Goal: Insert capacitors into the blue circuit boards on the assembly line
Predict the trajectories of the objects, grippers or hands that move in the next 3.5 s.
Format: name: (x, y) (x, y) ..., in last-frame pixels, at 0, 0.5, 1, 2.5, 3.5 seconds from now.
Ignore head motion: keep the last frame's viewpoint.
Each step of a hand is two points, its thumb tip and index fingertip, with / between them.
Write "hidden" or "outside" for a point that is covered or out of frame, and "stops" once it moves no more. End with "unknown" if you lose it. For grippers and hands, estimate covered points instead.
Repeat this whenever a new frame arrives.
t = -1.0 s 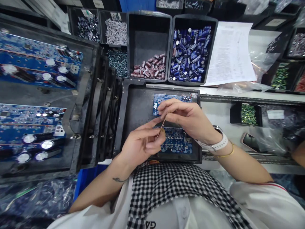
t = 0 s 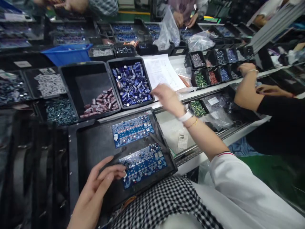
thin copper strip: hidden hidden (165, 101) (135, 167) (142, 171)

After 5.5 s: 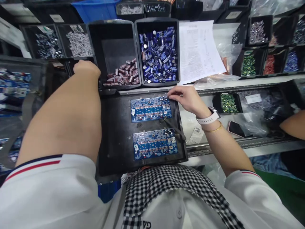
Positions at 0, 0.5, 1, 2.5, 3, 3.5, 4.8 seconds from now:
right hand: (171, 97)/(168, 97) (171, 98)/(168, 97) (172, 99)/(168, 97) (180, 134)/(173, 133) (179, 134)/(174, 134) (175, 108)/(175, 95) (171, 101)/(169, 103)

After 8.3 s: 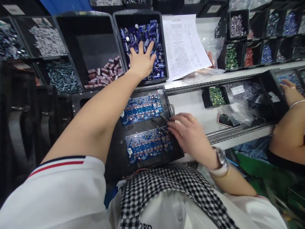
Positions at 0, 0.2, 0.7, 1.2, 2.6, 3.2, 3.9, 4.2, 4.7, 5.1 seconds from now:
handful of blue capacitors: hidden hidden (142, 50) (134, 51) hidden (147, 144) (145, 149) (148, 151) (147, 152) (147, 155)
left hand: (157, 56)/(152, 44) (157, 55)/(155, 42) (151, 54)/(152, 55) (130, 30)/(142, 30) unknown
right hand: (171, 124)/(167, 122) (170, 85)/(163, 84) (158, 77)/(154, 74) (157, 106)/(155, 106) (155, 101)/(154, 103) (158, 100)/(155, 104) (158, 102)/(154, 104) (160, 102)/(155, 104) (160, 103)/(155, 106) (161, 104)/(155, 108)

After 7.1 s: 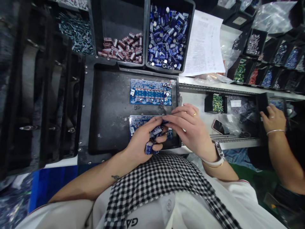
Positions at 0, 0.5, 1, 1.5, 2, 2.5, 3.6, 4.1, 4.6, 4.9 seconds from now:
handful of blue capacitors: (154, 137) (154, 135) (157, 135) (157, 135) (159, 135) (153, 140) (156, 166) (149, 169) (152, 169) (153, 175)
blue capacitor: (164, 122) (166, 99) (168, 101) stops
blue capacitor: hidden hidden (165, 120) (169, 95) stops
blue capacitor: hidden hidden hidden hidden (169, 120) (174, 101) stops
left hand: (162, 118)/(164, 120) (163, 118)/(166, 118) (164, 114)/(164, 119) (162, 119)/(170, 116) (168, 119)/(169, 125) (160, 123)/(168, 124) (168, 149)/(173, 150) (162, 151)/(166, 151) (164, 150)/(169, 156) (165, 158)/(170, 160)
right hand: (171, 123)/(163, 116) (171, 101)/(165, 99) (171, 116)/(164, 106) (176, 97)/(170, 95) (172, 123)/(166, 116) (176, 103)/(175, 99) (174, 135)/(168, 129) (172, 136)/(166, 128) (173, 147)/(168, 141) (172, 141)/(169, 136)

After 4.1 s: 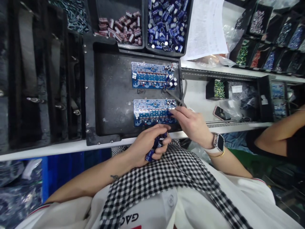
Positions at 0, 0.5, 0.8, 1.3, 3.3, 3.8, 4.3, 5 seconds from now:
handful of blue capacitors: (156, 146) (159, 148) (160, 153) (158, 150) hidden hidden hidden hidden
handful of brown capacitors: hidden hidden hidden hidden hidden (127, 20) (134, 49) (150, 117)
left hand: (168, 129)/(172, 130) (170, 130)/(175, 135) (171, 137)/(176, 138) (168, 133)/(175, 135) (144, 21)/(127, 10) (140, 15)/(134, 23) unknown
right hand: (176, 117)/(170, 111) (179, 126)/(173, 121) (177, 122)/(173, 119) (177, 125)/(173, 120) (189, 125)/(187, 120) (184, 124)/(182, 119) (180, 125)/(178, 121) (161, 94)/(156, 90)

